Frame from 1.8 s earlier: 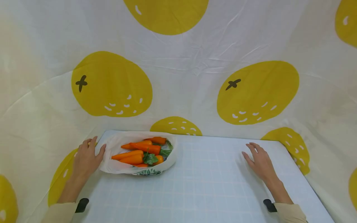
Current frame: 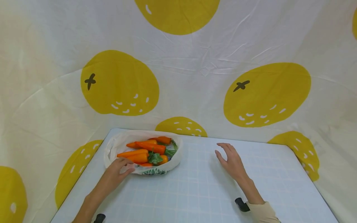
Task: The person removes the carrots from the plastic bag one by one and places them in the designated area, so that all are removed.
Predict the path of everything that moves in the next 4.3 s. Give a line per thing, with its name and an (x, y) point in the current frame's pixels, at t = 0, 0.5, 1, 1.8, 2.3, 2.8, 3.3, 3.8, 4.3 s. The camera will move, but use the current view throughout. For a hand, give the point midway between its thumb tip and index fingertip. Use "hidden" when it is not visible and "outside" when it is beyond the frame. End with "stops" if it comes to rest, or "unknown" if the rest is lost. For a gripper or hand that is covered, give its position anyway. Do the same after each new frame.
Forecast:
left hand: (133, 170) (134, 175) (134, 179) (154, 176) (157, 182) (147, 179) (136, 176) (134, 178) (134, 180)
right hand: (217, 150) (200, 148) (184, 146) (161, 145) (145, 150) (138, 154) (134, 161) (135, 161) (142, 158)

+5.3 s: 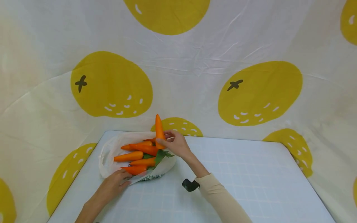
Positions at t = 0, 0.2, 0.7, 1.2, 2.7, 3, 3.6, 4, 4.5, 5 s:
small orange carrot with broad leaves: (160, 133) (167, 130) (186, 130) (196, 137) (190, 153) (189, 153) stops
left hand: (129, 184) (129, 183) (129, 176) (151, 172) (166, 178) (167, 178) (165, 177) (162, 176) (146, 178) (142, 178)
right hand: (159, 138) (166, 134) (185, 134) (196, 139) (190, 156) (188, 157) (189, 147) (179, 139) (160, 141) (150, 145)

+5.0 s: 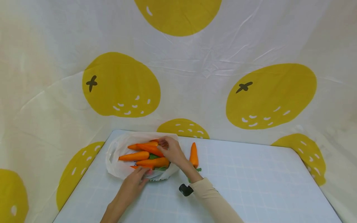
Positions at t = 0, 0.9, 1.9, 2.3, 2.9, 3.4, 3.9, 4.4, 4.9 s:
red-orange carrot with thin root tip: (143, 167) (143, 167) (141, 169) (140, 168) (136, 169) (133, 168) (133, 168) (135, 160) (143, 150)
left hand: (148, 178) (140, 184) (121, 170) (121, 170) (118, 175) stops
right hand: (157, 146) (147, 153) (135, 171) (134, 171) (133, 165) (127, 169) (128, 171) (129, 165) (136, 155)

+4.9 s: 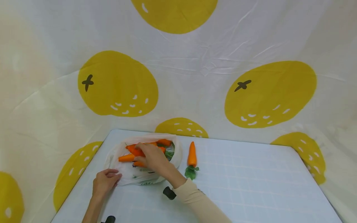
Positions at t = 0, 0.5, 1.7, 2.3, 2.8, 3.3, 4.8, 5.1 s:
red-orange carrot with thin root tip: (138, 152) (150, 147) (185, 133) (201, 138) (211, 145) (210, 153) (200, 155) (198, 155)
left hand: (116, 176) (116, 176) (116, 175) (116, 176) (116, 175) (116, 176) (114, 173) (112, 167)
right hand: (133, 155) (143, 141) (188, 125) (205, 129) (216, 136) (212, 145) (200, 150) (200, 150)

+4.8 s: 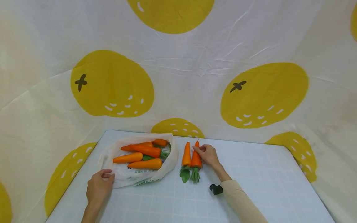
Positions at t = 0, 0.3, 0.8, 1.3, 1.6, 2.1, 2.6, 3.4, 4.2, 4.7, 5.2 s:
light orange carrot with feathery leaves: (147, 164) (147, 164) (147, 164) (147, 164) (147, 164) (147, 164) (147, 164) (147, 164) (144, 166) (143, 166) (146, 154)
left hand: (109, 175) (106, 169) (106, 160) (107, 160) (119, 161) (143, 171) (154, 183) (158, 191) stops
right hand: (196, 150) (196, 151) (195, 148) (181, 142) (173, 142) (166, 144) (158, 148) (147, 161) (142, 168) (142, 170) (147, 158)

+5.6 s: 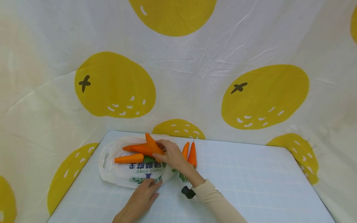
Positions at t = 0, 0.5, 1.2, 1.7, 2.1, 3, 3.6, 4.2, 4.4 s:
light orange carrot with feathery leaves: (155, 147) (161, 141) (179, 137) (191, 139) (199, 142) (204, 155) (202, 157) stops
left hand: (160, 192) (161, 193) (160, 193) (159, 192) (158, 191) (155, 188) (148, 183) (126, 171) (116, 168)
right hand: (152, 150) (158, 142) (179, 137) (191, 139) (200, 142) (206, 154) (202, 158) stops

